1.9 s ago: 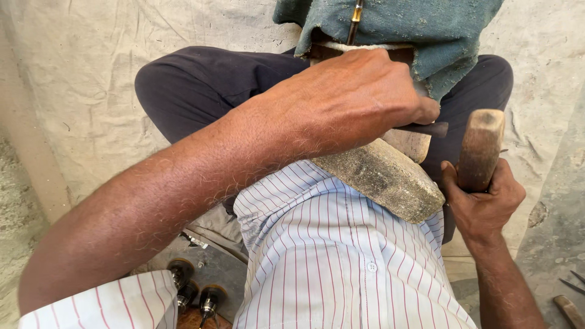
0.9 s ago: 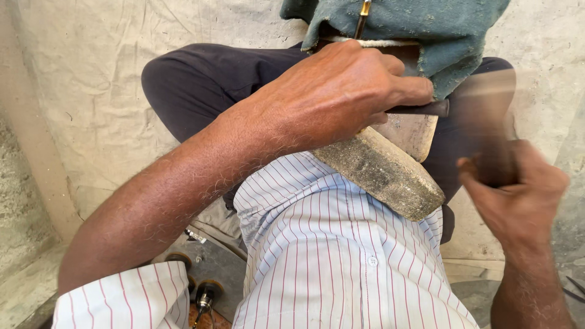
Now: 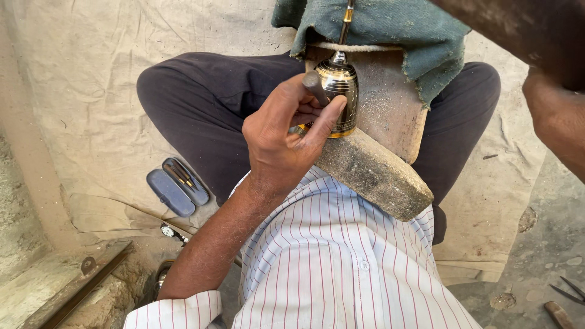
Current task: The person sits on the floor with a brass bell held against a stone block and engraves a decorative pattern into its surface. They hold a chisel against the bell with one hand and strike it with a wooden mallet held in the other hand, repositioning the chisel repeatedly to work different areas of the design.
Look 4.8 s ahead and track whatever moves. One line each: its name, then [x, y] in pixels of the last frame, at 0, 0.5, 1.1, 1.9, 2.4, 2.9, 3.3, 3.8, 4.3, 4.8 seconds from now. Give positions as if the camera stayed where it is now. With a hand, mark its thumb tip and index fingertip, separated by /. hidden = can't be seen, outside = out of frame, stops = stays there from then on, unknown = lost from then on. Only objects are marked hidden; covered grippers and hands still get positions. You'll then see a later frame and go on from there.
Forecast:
metal chisel: [319, 92] [364, 87] [396, 119] [383, 131] [400, 108] [398, 125] [394, 111] [376, 78] [315, 77] [347, 70]
wooden mallet: [530, 32] [571, 83] [470, 142] [512, 176] [474, 136] [483, 158] [458, 138] [478, 87] [528, 54] [540, 46]
left hand: [340, 104]/[325, 79] [362, 110]/[360, 74] [369, 115]/[398, 104] [356, 140]/[381, 119] [374, 118]/[406, 93] [379, 106]/[392, 112] [366, 124]/[404, 99] [364, 100]/[378, 58] [341, 92]/[322, 73] [356, 95]/[345, 66]
right hand: [536, 84]/[537, 67] [529, 99]/[535, 77] [453, 161]/[468, 158] [457, 153]/[476, 152] [447, 165]/[456, 162] [440, 167]/[455, 160] [454, 161]/[469, 152] [486, 124]/[501, 109] [536, 109]/[535, 88] [512, 84]/[514, 65]

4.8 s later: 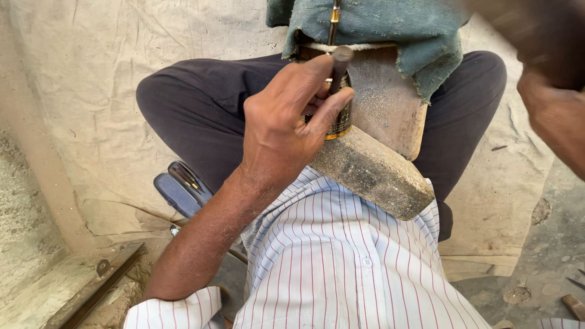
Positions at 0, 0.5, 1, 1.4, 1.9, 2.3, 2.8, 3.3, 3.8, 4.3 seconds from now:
metal chisel: [338, 71] [385, 80] [394, 105] [396, 99] [394, 104] [390, 97] [373, 64] [328, 50] [306, 65] [355, 58]
wooden mallet: [544, 32] [534, 125] [517, 146] [514, 156] [507, 143] [515, 138] [555, 79] [531, 38] [512, 5] [561, 33]
left hand: [348, 96]/[335, 67] [364, 107]/[380, 68] [366, 108]/[394, 90] [370, 114]/[396, 88] [364, 111]/[401, 90] [361, 112]/[393, 83] [361, 93]/[376, 50] [341, 80]/[329, 40] [334, 81]/[312, 70] [357, 88]/[351, 44]
right hand: [515, 74]/[517, 54] [486, 127]/[507, 111] [456, 154]/[473, 143] [448, 161]/[466, 151] [444, 160]/[461, 150] [452, 148]/[468, 138] [512, 97]/[516, 68] [538, 79]/[533, 65] [529, 64]/[527, 49] [520, 71]/[528, 54]

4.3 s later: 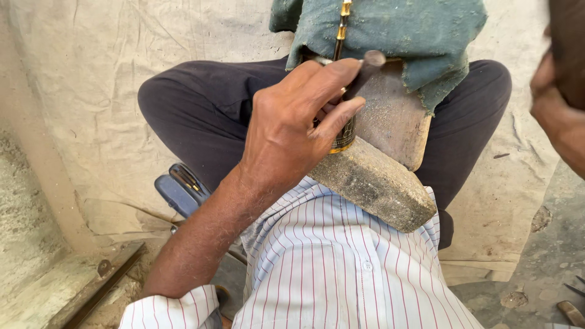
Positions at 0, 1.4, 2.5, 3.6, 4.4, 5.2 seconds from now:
metal chisel: [361, 78] [387, 87] [351, 54] [397, 87] [320, 99] [401, 72]
wooden mallet: [569, 50] [552, 93] [572, 17] [542, 142] [385, 74] [520, 128]
engraved brass bell: [339, 126] [339, 126] [339, 126] [339, 126] [325, 115] [329, 129]
left hand: [362, 106]/[357, 64] [362, 109]/[391, 69] [356, 88]/[345, 44] [369, 112]/[410, 68] [318, 121]/[315, 87] [381, 101]/[403, 55]
right hand: [526, 86]/[534, 69] [492, 125]/[511, 106] [532, 58]/[530, 35] [472, 154]/[501, 141] [384, 135]/[381, 96] [451, 161]/[472, 146]

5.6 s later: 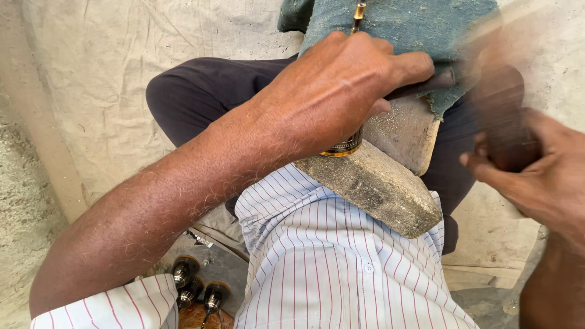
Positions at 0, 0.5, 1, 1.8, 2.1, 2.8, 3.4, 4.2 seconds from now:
metal chisel: [419, 86] [414, 89] [411, 118] [403, 89] [382, 67] [346, 62] [391, 75] [390, 123]
wooden mallet: [503, 105] [498, 105] [532, 159] [566, 159] outside outside outside [502, 178]
left hand: [386, 110]/[428, 64] [382, 110]/[412, 74] [380, 128]/[416, 102] [378, 112]/[414, 65] [369, 102]/[380, 50] [352, 96]/[338, 49] [374, 106]/[392, 56] [368, 126]/[399, 109]
right hand: [471, 153]/[491, 139] [480, 155]/[499, 154] [450, 177]/[471, 173] [503, 164]/[548, 140] [548, 108]/[573, 122] [549, 53]/[582, 57] [534, 142]/[568, 138] [481, 200]/[507, 194]

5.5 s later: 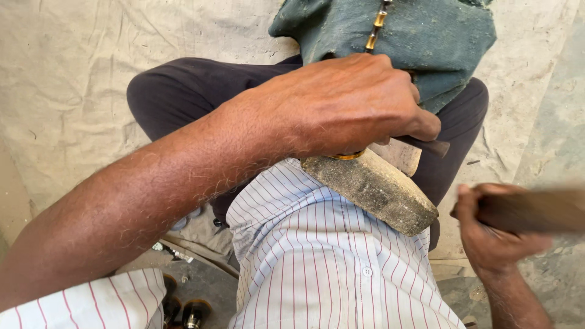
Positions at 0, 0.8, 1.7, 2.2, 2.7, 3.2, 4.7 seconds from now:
metal chisel: [420, 143] [342, 119] [405, 84] [394, 88] [338, 85] [328, 84] [410, 138]
wooden mallet: [528, 211] [383, 80] [480, 98] [473, 84] [419, 36] [428, 19] [454, 156]
engraved brass bell: [347, 154] [352, 125] [361, 135] stops
left hand: [397, 130]/[413, 131] [333, 136]/[337, 107] [381, 113]/[414, 66] [377, 114]/[399, 71] [356, 105]/[339, 76] [350, 107]/[331, 76] [381, 132]/[424, 124]
right hand: [449, 187]/[475, 185] [385, 142]/[386, 112] [466, 140]/[482, 121] [479, 118]/[488, 92] [488, 72]/[491, 51] [494, 70]/[498, 51] [448, 166]/[464, 160]

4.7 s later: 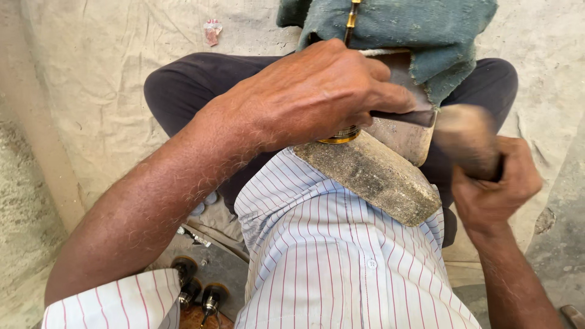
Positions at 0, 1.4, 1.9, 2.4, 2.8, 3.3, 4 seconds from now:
metal chisel: [402, 116] [306, 78] [321, 83] [367, 74] [400, 96] [403, 129] [315, 88]
wooden mallet: [471, 143] outside [414, 23] outside [496, 103] [505, 150] [545, 76]
left hand: [371, 110]/[417, 101] [335, 90]/[313, 81] [345, 95]/[323, 73] [367, 103]/[363, 64] [370, 120]/[395, 86] [372, 120]/[392, 115] [339, 108]/[322, 76]
right hand: [465, 153]/[482, 146] [539, 39]/[545, 29] [537, 65]/[547, 56] [541, 75]/[554, 67] [492, 142]/[507, 140] [469, 150]/[485, 150] [494, 127]/[515, 112]

